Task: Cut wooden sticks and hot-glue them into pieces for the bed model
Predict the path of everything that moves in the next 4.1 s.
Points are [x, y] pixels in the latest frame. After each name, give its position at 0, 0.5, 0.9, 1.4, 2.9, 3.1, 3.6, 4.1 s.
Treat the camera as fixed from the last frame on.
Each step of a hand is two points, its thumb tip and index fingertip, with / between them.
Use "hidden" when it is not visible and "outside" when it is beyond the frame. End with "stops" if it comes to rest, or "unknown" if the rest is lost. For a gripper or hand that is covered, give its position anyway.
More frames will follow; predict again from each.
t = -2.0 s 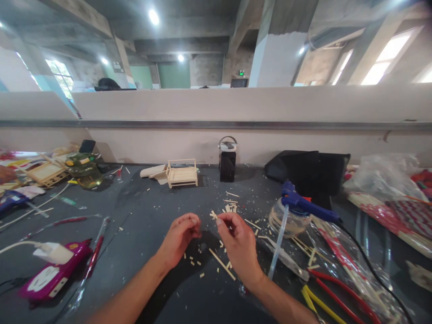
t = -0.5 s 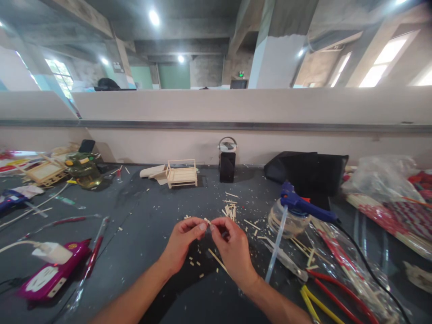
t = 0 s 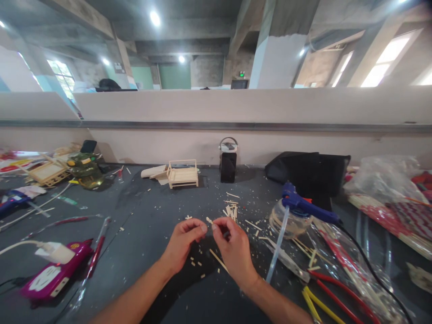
blue hot glue gun: [300, 203] [300, 203] [300, 203] [300, 203] [326, 190] [268, 209] [251, 229] [251, 230]
left hand: [207, 227]/[206, 233] [205, 224]/[201, 225] [207, 229]/[208, 219] [205, 225]/[204, 224] [202, 223]/[201, 223] [203, 224]/[202, 223] [207, 226]/[206, 226] [207, 228]/[206, 228]
right hand: [215, 224]/[212, 228] [218, 223]/[214, 226] [212, 227]/[209, 230] [211, 227]/[208, 232] [330, 196]/[324, 205] [268, 216]/[261, 215] [256, 229]/[242, 240] [253, 230]/[246, 244]

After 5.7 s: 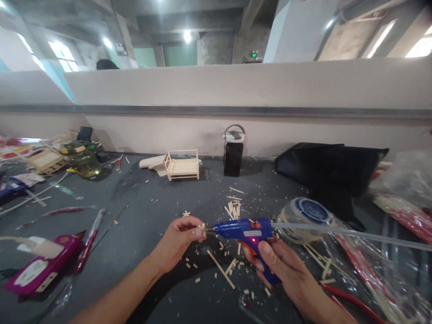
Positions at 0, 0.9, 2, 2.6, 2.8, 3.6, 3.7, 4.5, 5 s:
small wooden stick star: [203, 229] [197, 221] [190, 214] [201, 226] [206, 231] [210, 238] [210, 238] [210, 239] [207, 231]
blue hot glue gun: [252, 237] [303, 204] [325, 206] stops
tiny cut wooden stick piece: hidden hidden [197, 257] [217, 237] [216, 234] [213, 240] [213, 240] [212, 241] hidden
left hand: [204, 231]/[203, 229] [196, 222]/[195, 224] [192, 217]/[190, 217] [201, 228]/[200, 226] [206, 233]/[206, 232] [210, 240]/[208, 236] [210, 241]/[208, 237] [211, 244]/[209, 240] [206, 235]/[205, 232]
right hand: [257, 241]/[250, 261] [300, 223]/[301, 204] [202, 262]/[199, 266] [220, 237]/[220, 241] [221, 238]/[215, 237] [218, 239]/[219, 235] [217, 239]/[218, 236] [216, 241]/[218, 240] [219, 235]/[218, 231]

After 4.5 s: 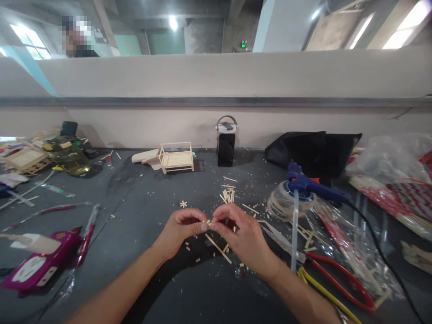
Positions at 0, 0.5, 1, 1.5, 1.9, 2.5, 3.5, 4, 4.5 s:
small wooden stick star: [207, 222] [203, 216] [205, 216] [207, 219] [207, 219] [206, 220] [202, 212] [204, 215] [203, 216]
left hand: [208, 226]/[206, 223] [203, 219]/[202, 217] [205, 220]/[204, 217] [208, 224]/[206, 220] [208, 225]/[206, 221] [208, 225]/[205, 221] [203, 217]/[200, 213] [207, 221]/[203, 216] [206, 220]/[204, 215]
right hand: [213, 222]/[214, 222] [215, 218]/[214, 214] [215, 219]/[209, 216] [213, 219]/[208, 222] [214, 220]/[210, 224] [214, 219]/[212, 224] [212, 219]/[212, 211] [211, 218]/[209, 221] [211, 220]/[208, 222]

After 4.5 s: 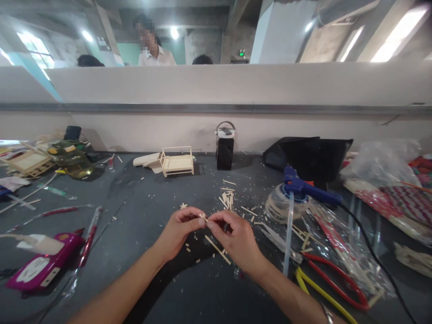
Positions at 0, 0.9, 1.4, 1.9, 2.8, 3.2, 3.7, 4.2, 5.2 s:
small wooden stick star: [203, 217] [191, 205] [194, 208] [195, 209] [203, 217] [203, 217] [204, 219] [203, 216] [194, 206]
blue hot glue gun: [302, 188] [302, 188] [297, 186] [321, 179] [247, 222] [247, 223] [246, 224] [271, 215] [297, 189]
left hand: [206, 220]/[204, 217] [194, 207]/[193, 205] [196, 209]/[195, 209] [197, 210]/[197, 210] [206, 221]/[205, 220] [207, 222]/[205, 220] [207, 223]/[205, 220] [204, 219]/[203, 218] [197, 210]/[196, 210]
right hand: [211, 221]/[208, 223] [202, 251]/[197, 249] [306, 197]/[298, 176] [305, 186]/[296, 190] [247, 227]/[245, 239] [247, 226]/[241, 235] [247, 229]/[242, 237] [267, 223]/[258, 206] [222, 264]/[210, 264]

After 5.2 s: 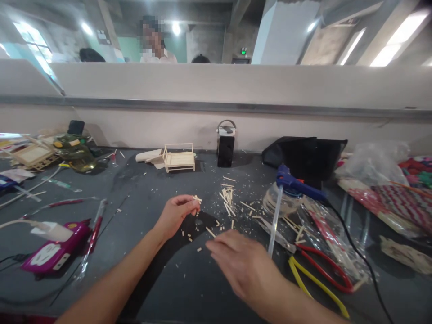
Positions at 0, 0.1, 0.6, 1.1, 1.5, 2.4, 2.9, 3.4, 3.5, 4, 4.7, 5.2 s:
small wooden stick star: [197, 199] [198, 200] [201, 204] [208, 215] [209, 216] [209, 217] [208, 214] [209, 214] [209, 212] [208, 209] [216, 200] [218, 200]
tiny cut wooden stick piece: [199, 249] [199, 249] [207, 223] [213, 215] [213, 216] [212, 216] hidden hidden hidden hidden hidden hidden
left hand: [200, 202]/[199, 203] [200, 203]/[199, 203] [203, 208]/[202, 207] [210, 219]/[208, 216] [213, 221]/[210, 219] [212, 221]/[210, 220] [210, 219]/[209, 216] [210, 219]/[208, 216] [209, 218]/[208, 216] [209, 214]/[205, 216] [196, 197]/[198, 201] [211, 194]/[212, 191]
right hand: [222, 250]/[211, 250] [208, 251]/[203, 255] [211, 222]/[208, 228] [217, 212]/[217, 222] [216, 213]/[217, 223] [216, 214]/[217, 223] [216, 213]/[216, 216] [215, 214]/[213, 218] [215, 214]/[213, 214] [213, 214]/[211, 216] [221, 201]/[219, 208] [222, 203]/[219, 208]

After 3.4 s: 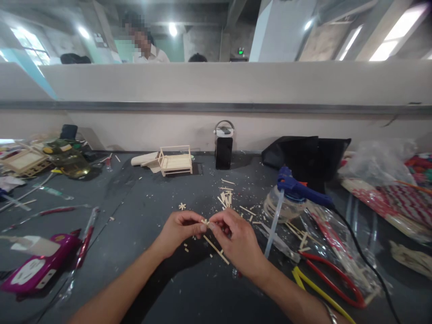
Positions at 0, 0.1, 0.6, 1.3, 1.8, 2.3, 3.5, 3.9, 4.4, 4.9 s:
small wooden stick star: [205, 222] [205, 221] [204, 218] [213, 208] [214, 208] [206, 206] [175, 186] [174, 192] [159, 187] [173, 189]
left hand: [206, 228]/[205, 224] [206, 227]/[205, 225] [205, 223]/[202, 225] [192, 204]/[194, 209] [206, 202]/[208, 198] [204, 201]/[203, 199] [175, 184]/[172, 184] [171, 191]/[172, 192] [159, 185]/[160, 188] [170, 183]/[169, 192]
right hand: [212, 223]/[210, 228] [211, 223]/[210, 223] [210, 223]/[208, 225] [218, 209]/[216, 216] [219, 211]/[216, 216] [216, 215]/[212, 218] [207, 235]/[202, 243] [207, 236]/[203, 243] [207, 236]/[204, 244] [211, 222]/[206, 225]

